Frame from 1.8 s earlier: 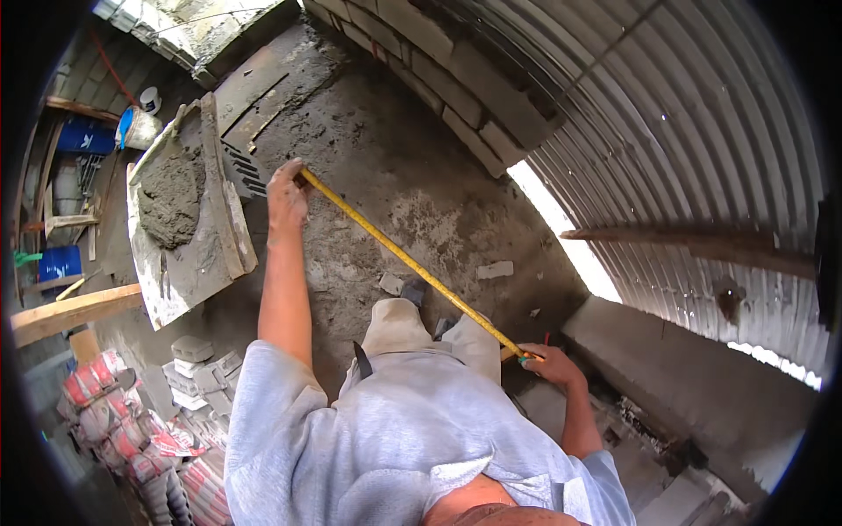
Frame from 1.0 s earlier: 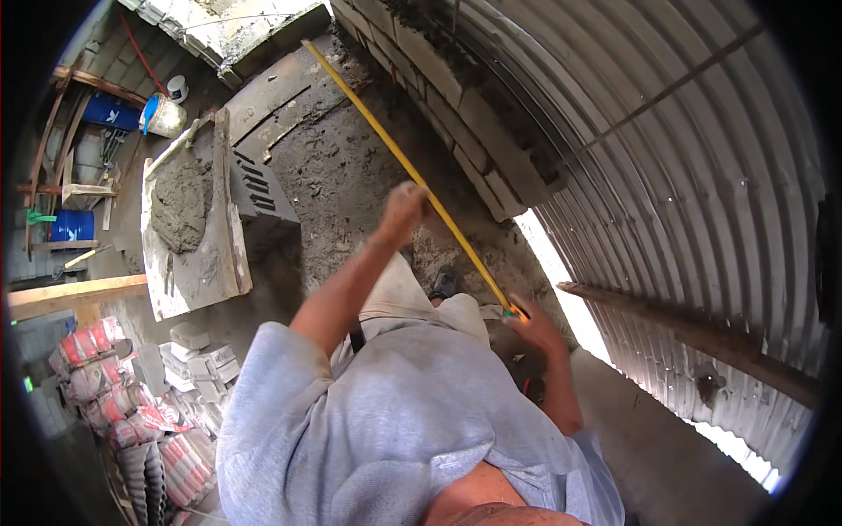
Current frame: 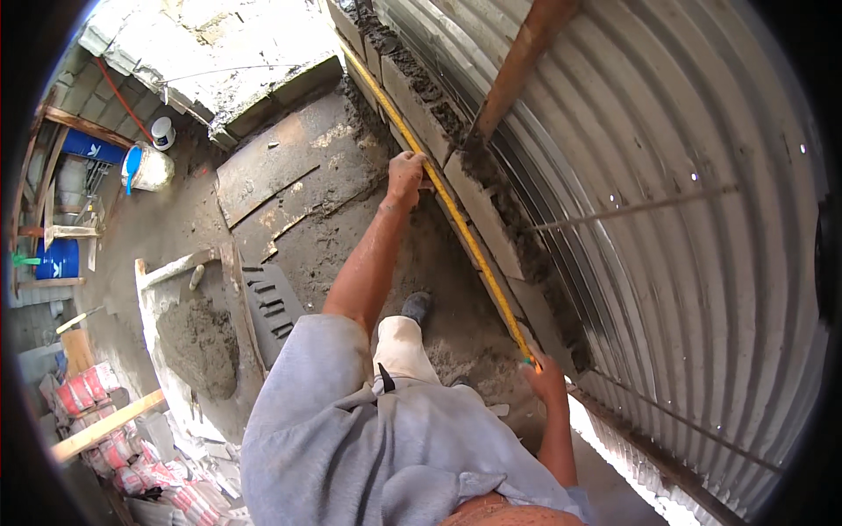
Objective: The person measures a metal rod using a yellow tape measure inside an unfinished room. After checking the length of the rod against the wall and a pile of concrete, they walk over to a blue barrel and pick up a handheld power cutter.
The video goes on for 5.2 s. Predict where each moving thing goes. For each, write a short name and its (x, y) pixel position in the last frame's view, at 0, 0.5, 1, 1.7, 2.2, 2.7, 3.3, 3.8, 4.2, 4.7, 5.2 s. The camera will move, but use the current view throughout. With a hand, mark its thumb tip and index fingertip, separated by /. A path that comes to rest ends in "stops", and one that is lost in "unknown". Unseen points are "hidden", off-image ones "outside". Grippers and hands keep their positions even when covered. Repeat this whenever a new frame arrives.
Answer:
yellow tape measure: (442, 192) (445, 154) (465, 192) (505, 269) (483, 222) (494, 243) (514, 275) (528, 289) (530, 294) (533, 292) (531, 304)
left hand: (425, 150)/(428, 156) (428, 118)/(429, 120) (437, 156)/(436, 150) (424, 128)/(427, 133) (437, 136)/(438, 134) (439, 153)/(437, 149) (436, 138)/(434, 133) (438, 134)/(435, 134) (437, 133)/(432, 135) (436, 141)/(436, 138) (411, 128)/(412, 126)
right hand: (523, 363)/(532, 342) (528, 337)/(537, 325) (522, 315)/(533, 299) (569, 410)/(572, 400) (569, 401)/(572, 392) (566, 398)/(570, 388) (576, 401)/(578, 387) (593, 417)/(594, 404) (592, 425)/(593, 416) (598, 423)/(599, 425) (601, 430)/(604, 433)

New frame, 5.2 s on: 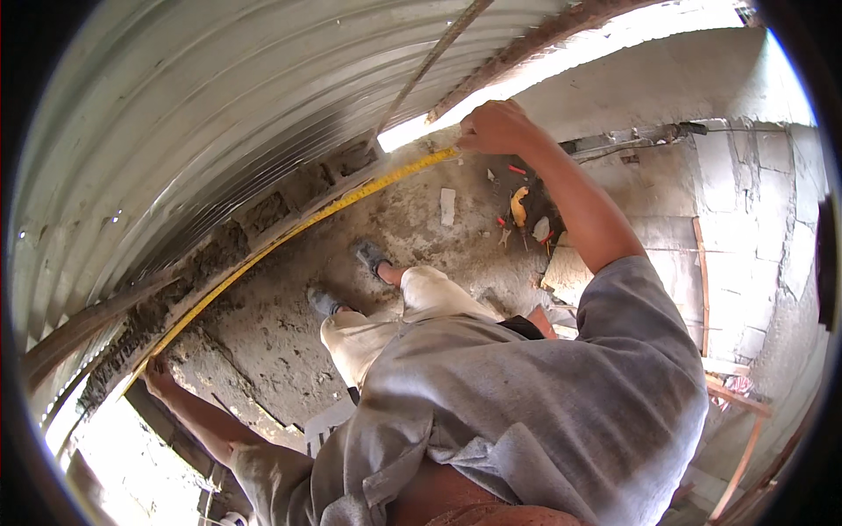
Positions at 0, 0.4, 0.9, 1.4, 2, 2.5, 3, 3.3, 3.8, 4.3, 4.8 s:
yellow tape measure: (276, 243) (286, 302) (324, 338) (341, 372) (343, 376) (343, 384) (338, 381) (325, 372) (356, 358) (331, 284) (261, 343)
left hand: (150, 354)/(149, 350) (190, 435)/(186, 436) (254, 486)/(257, 482) (282, 491)/(283, 488) (281, 489)/(281, 487) (281, 486)/(280, 485) (298, 427)/(296, 423) (334, 341)/(333, 343) (356, 491)/(362, 482) (381, 518)/(382, 516) outside
right hand: (464, 143)/(474, 133) (435, 165)/(444, 150) (412, 212)/(419, 190) (396, 252)/(403, 229) (389, 271)/(395, 248) (401, 256)/(406, 234) (422, 271)/(405, 255) (392, 322)/(373, 306) (350, 359)/(359, 358) (328, 288)/(331, 278) (270, 311)/(267, 298)

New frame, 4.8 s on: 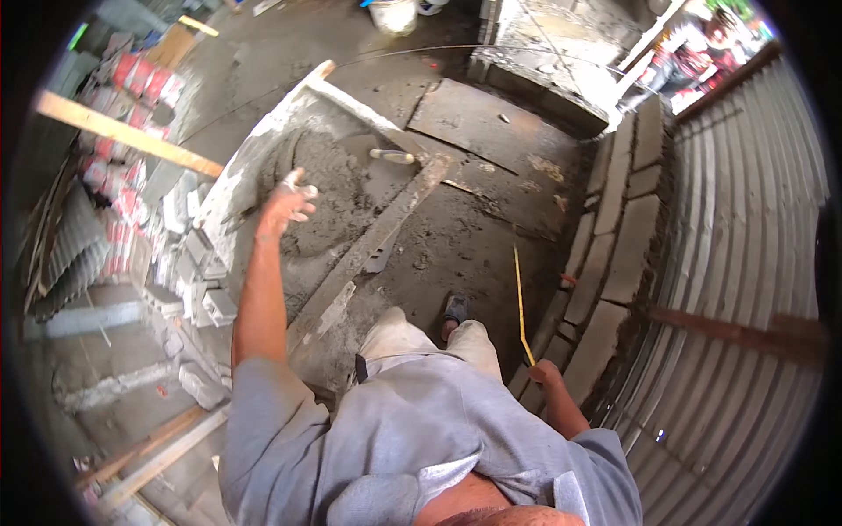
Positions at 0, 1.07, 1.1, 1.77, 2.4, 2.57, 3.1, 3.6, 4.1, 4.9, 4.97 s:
yellow tape measure: (521, 322) (498, 168) (492, 160) (449, 137) (441, 130) (439, 134) (445, 127) (520, 125) (592, 159) (552, 114) (547, 113)
left hand: (314, 191)/(300, 174) (360, 139)/(363, 108) (338, 155)/(338, 132) (339, 234)/(325, 228) (324, 210)/(312, 207) (326, 198)/(312, 199) (338, 143)/(327, 142) (354, 126)/(343, 129) (384, 73)/(382, 77) (398, 52)/(397, 60) (401, 51)/(400, 60)
right hand: (531, 367)/(535, 368) (528, 192)/(534, 197) (525, 182)/(530, 186) (525, 159)/(521, 157) (519, 162)/(512, 160) (517, 161)/(514, 161) (520, 161)/(516, 158) (567, 182)/(565, 182) (593, 174)/(589, 178) (581, 149)/(580, 156) (581, 149)/(579, 156)

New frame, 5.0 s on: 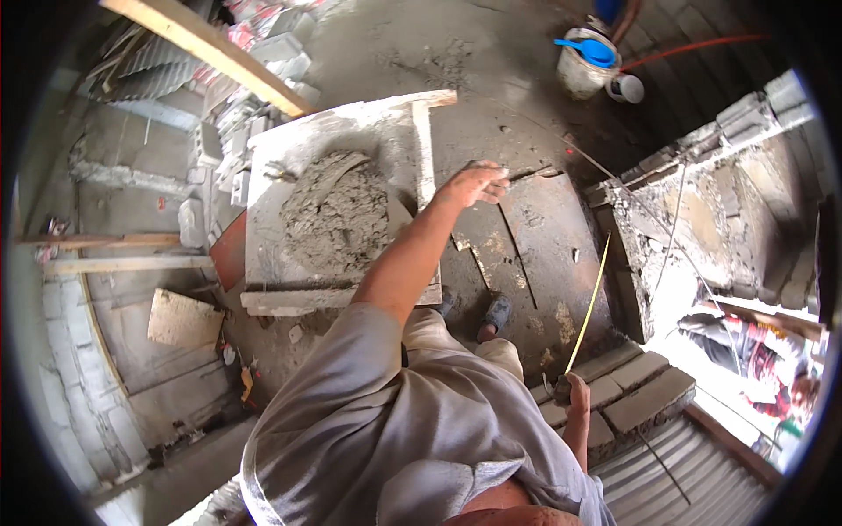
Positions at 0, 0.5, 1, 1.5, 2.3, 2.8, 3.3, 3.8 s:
yellow tape measure: (587, 316) (591, 319) (587, 312) (589, 324) (602, 336) (597, 342) (597, 334) (580, 354)
left hand: (504, 167)/(501, 167) (517, 150)/(498, 153) (473, 147)/(488, 148) (492, 139)/(491, 140) (572, 151)/(542, 154) (577, 177)/(549, 181) (590, 171)/(565, 172) (595, 182)/(582, 180)
right hand: (572, 371)/(565, 373) (577, 372)/(571, 373) (571, 380)/(570, 379) (569, 389)/(567, 385) (578, 401)/(577, 397) (574, 404)/(573, 400) (576, 399)/(574, 395) (566, 414)/(564, 411)

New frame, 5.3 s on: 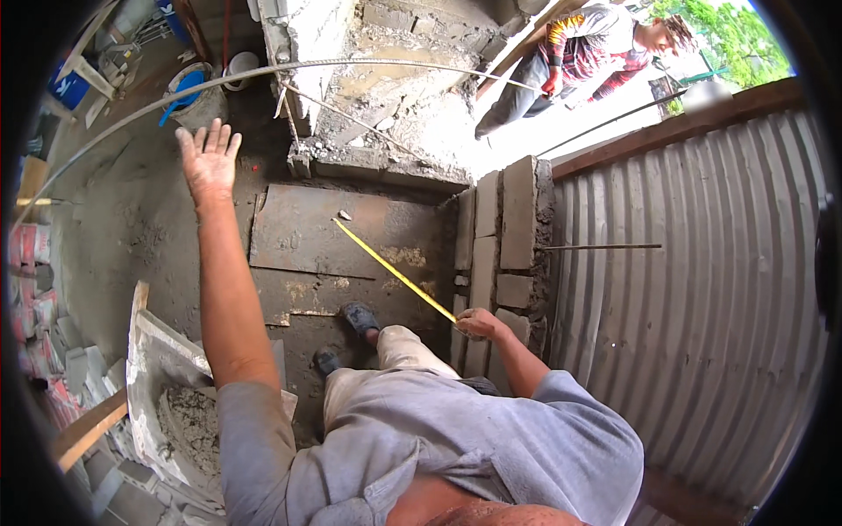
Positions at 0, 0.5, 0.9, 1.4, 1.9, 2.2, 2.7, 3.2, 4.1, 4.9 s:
yellow tape measure: (401, 277) (396, 270) (378, 259) (343, 258) (317, 317) (331, 326) (333, 336) (339, 346) (348, 394) (396, 398)
long thin metal rod: (270, 70) (287, 132) (190, 250) (200, 367) (223, 363) (197, 383) (185, 378) (198, 349) (192, 381) (174, 373)
left hand: (181, 127)/(207, 126) (133, 202)/(160, 172) (88, 344)/(103, 330) (123, 440)/(126, 439) (128, 475)/(128, 467) (135, 463)/(138, 458) (152, 420)/(153, 417) (207, 354)/(207, 346) (168, 421)/(162, 416) (155, 427)/(144, 417)
right hand: (460, 321)/(459, 321) (455, 313)/(453, 312) (443, 293)/(443, 294) (412, 287)/(409, 284) (381, 341)/(382, 337) (396, 353)/(400, 348) (403, 365)/(404, 361) (399, 370)/(401, 369) (376, 411)/(379, 403) (428, 451)/(431, 444)

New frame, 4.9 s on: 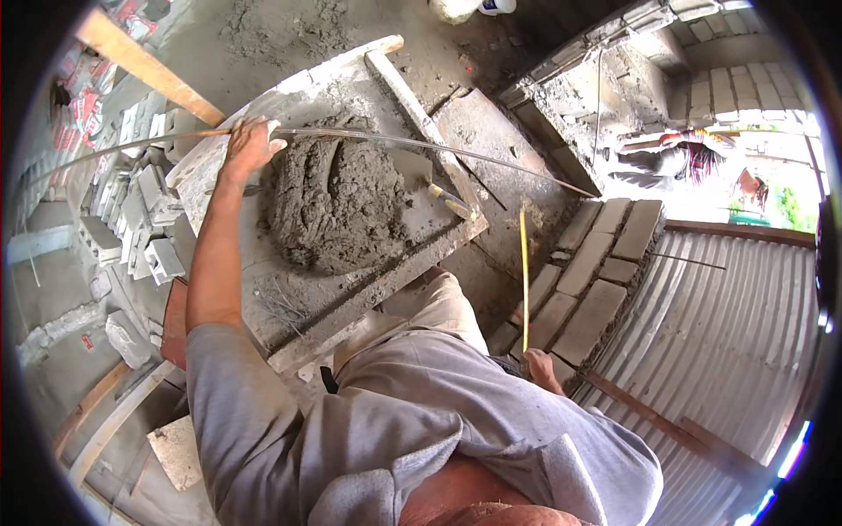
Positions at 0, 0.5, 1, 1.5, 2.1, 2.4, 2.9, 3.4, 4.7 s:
yellow tape measure: (526, 289) (407, 176) (289, 208) (203, 184) (159, 125) (235, 112) (235, 170) (218, 178) (84, 234)
long thin metal rod: (316, 133) (278, 123) (278, 123) (278, 123) (269, 121) (264, 120) (291, 128) (285, 162) (178, 174)
left hand: (282, 141)/(277, 123) (363, 200)/(344, 178) (319, 209)/(323, 208) (90, 189)/(95, 183) (97, 157)/(110, 154) (148, 138)/(171, 124) (105, 141)/(114, 138) (64, 207)/(73, 206) (102, 221)/(105, 214)
right hand: (524, 352)/(524, 349) (502, 268)/(497, 258) (436, 229)/(422, 208) (420, 209)/(409, 195) (255, 136)/(248, 128) (331, 153)/(323, 140) (385, 262)/(377, 240) (384, 257)/(375, 236) (128, 210)/(131, 200)

